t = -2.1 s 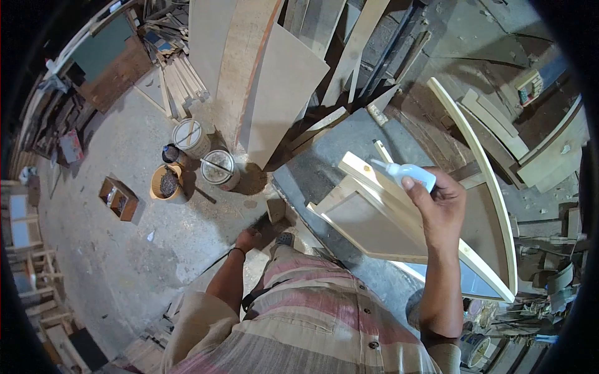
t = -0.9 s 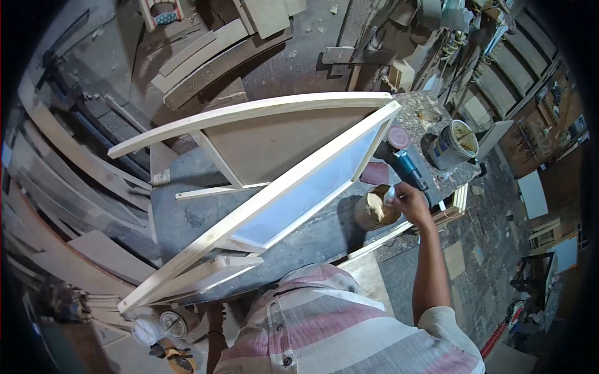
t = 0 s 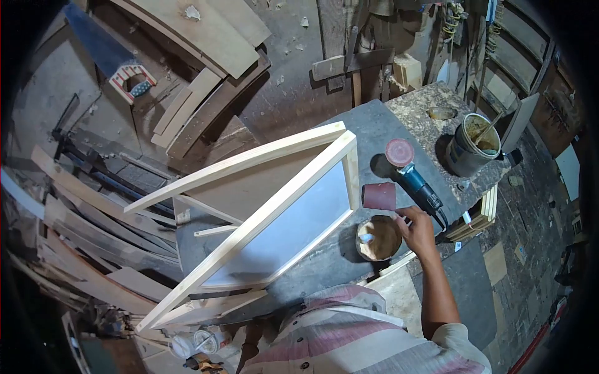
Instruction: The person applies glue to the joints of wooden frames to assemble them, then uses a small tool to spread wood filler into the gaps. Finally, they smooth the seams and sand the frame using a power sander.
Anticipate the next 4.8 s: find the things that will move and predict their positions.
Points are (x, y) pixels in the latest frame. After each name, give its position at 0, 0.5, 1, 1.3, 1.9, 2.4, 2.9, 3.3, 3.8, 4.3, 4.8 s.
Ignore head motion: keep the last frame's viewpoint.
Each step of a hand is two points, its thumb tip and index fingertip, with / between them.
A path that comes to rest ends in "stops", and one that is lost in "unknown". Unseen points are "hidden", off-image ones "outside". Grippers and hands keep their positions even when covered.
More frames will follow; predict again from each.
green-handled putty knife: hidden hidden (479, 140) (479, 140) (479, 140) (479, 140) (483, 124) (486, 111) (409, 124) (373, 143) (360, 132)
left hand: (262, 326)/(259, 321) (268, 337)/(263, 331) (287, 333)/(282, 326) (277, 323)/(279, 319) (279, 323)/(281, 319) (267, 299)/(269, 296) (274, 317)/(273, 313) (285, 287)/(285, 278) (294, 224)/(285, 192) (300, 225)/(289, 187) (300, 228)/(288, 189)
right hand: (395, 218)/(398, 213) (375, 229)/(379, 228) (372, 190)/(373, 183) (354, 154)/(356, 132) (364, 148)/(372, 140) (473, 168)/(475, 166) (478, 138)/(476, 126) (492, 113)/(488, 110) (419, 136)/(398, 115) (389, 147)/(366, 134) (373, 131)/(356, 128)

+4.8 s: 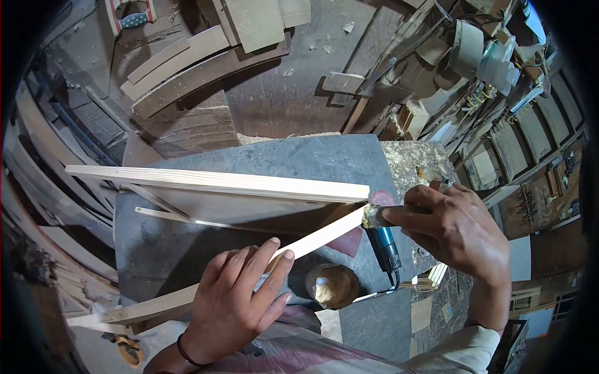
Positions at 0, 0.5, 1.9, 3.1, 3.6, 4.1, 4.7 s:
green-handled putty knife: (389, 216) (393, 209) (391, 210) (386, 210) (393, 181) (391, 176) (379, 184)
right hand: (410, 232)/(392, 217) (419, 218)/(398, 208) (413, 227)/(393, 210) (416, 219)/(389, 212) (408, 200)/(393, 183) (409, 199)/(392, 181) (399, 200)/(381, 189)

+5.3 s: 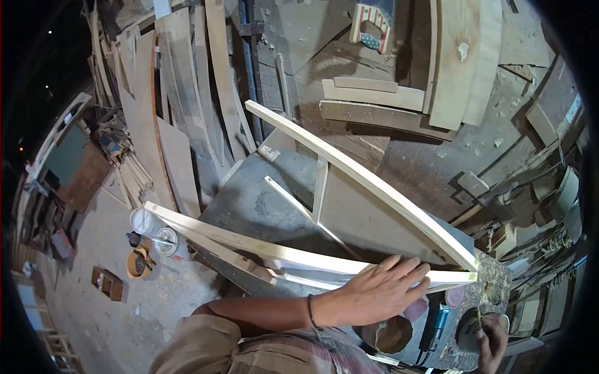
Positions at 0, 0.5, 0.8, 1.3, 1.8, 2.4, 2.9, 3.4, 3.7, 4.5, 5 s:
green-handled putty knife: (480, 325) (408, 347) (355, 365) outside outside outside (497, 361) hidden hidden hidden hidden
left hand: (404, 300)/(426, 276) (344, 344)/(338, 336) (284, 351)/(284, 344) (221, 364)/(224, 357) (246, 327)/(247, 327) outside outside outside outside outside (200, 289)/(193, 272)
right hand: (485, 331)/(483, 321) (406, 354)/(406, 339) (354, 371)/(354, 355) outside/(285, 370) outside outside (494, 366)/(497, 355) (483, 322)/(484, 321) (486, 324)/(486, 324) (496, 326)/(498, 322) (416, 369)/(423, 352)

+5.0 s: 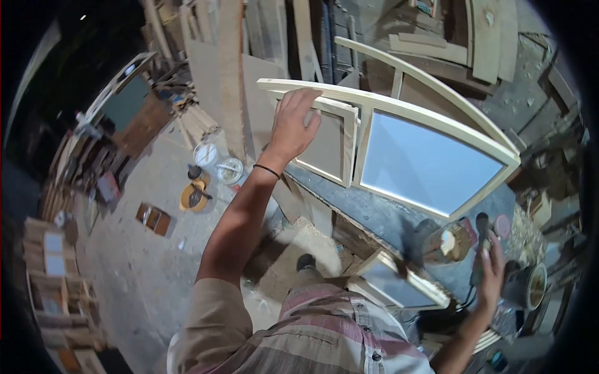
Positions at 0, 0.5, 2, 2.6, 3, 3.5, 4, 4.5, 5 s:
green-handled putty knife: hidden (358, 145) (349, 172) (343, 182) (349, 198) (335, 218) (344, 263) (344, 253) (353, 264)
left hand: (317, 116)/(318, 96) (316, 112)/(331, 99) (316, 112)/(330, 99) (315, 112)/(330, 99) (316, 113)/(331, 99) (283, 97)/(295, 83) (257, 141)/(260, 144) (311, 116)/(318, 108) (273, 96)/(271, 98)
right hand: (486, 253)/(489, 235) (361, 146)/(362, 147) (349, 170)/(349, 175) (345, 176)/(346, 184) (350, 194)/(354, 199) (335, 217)/(339, 224) (340, 263)/(346, 265) (335, 257)/(344, 255) (345, 266)/(354, 263)

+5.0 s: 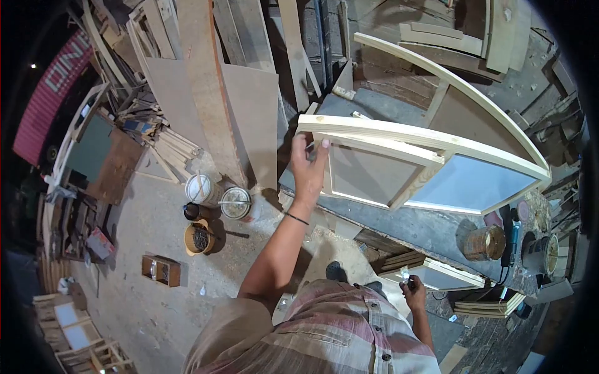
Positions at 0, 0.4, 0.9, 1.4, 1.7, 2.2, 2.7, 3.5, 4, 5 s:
green-handled putty knife: (408, 280) (410, 274) (415, 281) (417, 280) (402, 271) (353, 256) (343, 243) (347, 219) (331, 170) (327, 158)
left hand: (324, 139)/(314, 138) (330, 137)/(328, 132) (344, 142)/(326, 127) (342, 145)/(327, 127) (341, 146)/(338, 136) (342, 146)/(347, 135) (336, 149)/(343, 133) (329, 143)/(330, 139) (321, 158)/(327, 143) (318, 160)/(325, 148)
right hand: (402, 284)/(408, 278) (404, 279)/(410, 274) (409, 287)/(414, 282) (410, 284)/(414, 279) (394, 276)/(400, 271) (345, 260)/(352, 255) (335, 247)/(342, 242) (339, 228)/(356, 216) (327, 180)/(337, 168) (315, 173)/(326, 157)

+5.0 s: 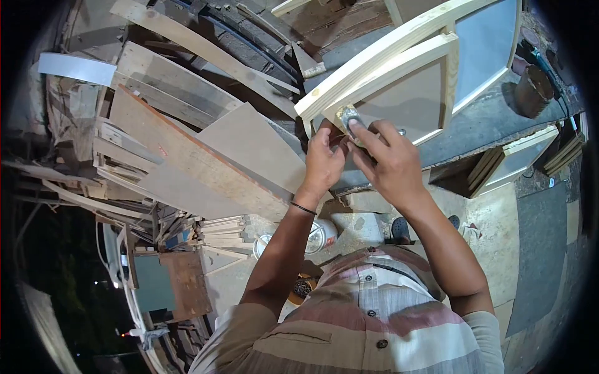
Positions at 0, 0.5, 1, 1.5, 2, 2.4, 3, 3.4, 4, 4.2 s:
green-handled putty knife: (356, 126) (355, 131) (357, 137) (474, 137) (497, 91) (497, 76) (481, 50) (476, 36) (476, 61) (474, 59)
small wooden door frame with brown panel: (401, 101) (402, 102) (400, 102) (411, 86) (458, 53) (462, 56) (438, 52) (435, 56) stops
left hand: (348, 139)/(344, 122) (350, 142)/(345, 120) (347, 142)/(344, 126) (416, 145)/(405, 133) (455, 59)/(450, 30) (451, 49)/(445, 32) (449, 47)/(449, 23) stops
right hand: (357, 152)/(354, 126) (353, 156)/(352, 129) (359, 163)/(359, 136) (468, 153)/(472, 132) (501, 105)/(493, 85) (501, 87)/(492, 68) (490, 72)/(482, 43) (482, 61)/(474, 30) (481, 82)/(473, 51) (480, 81)/(474, 51)

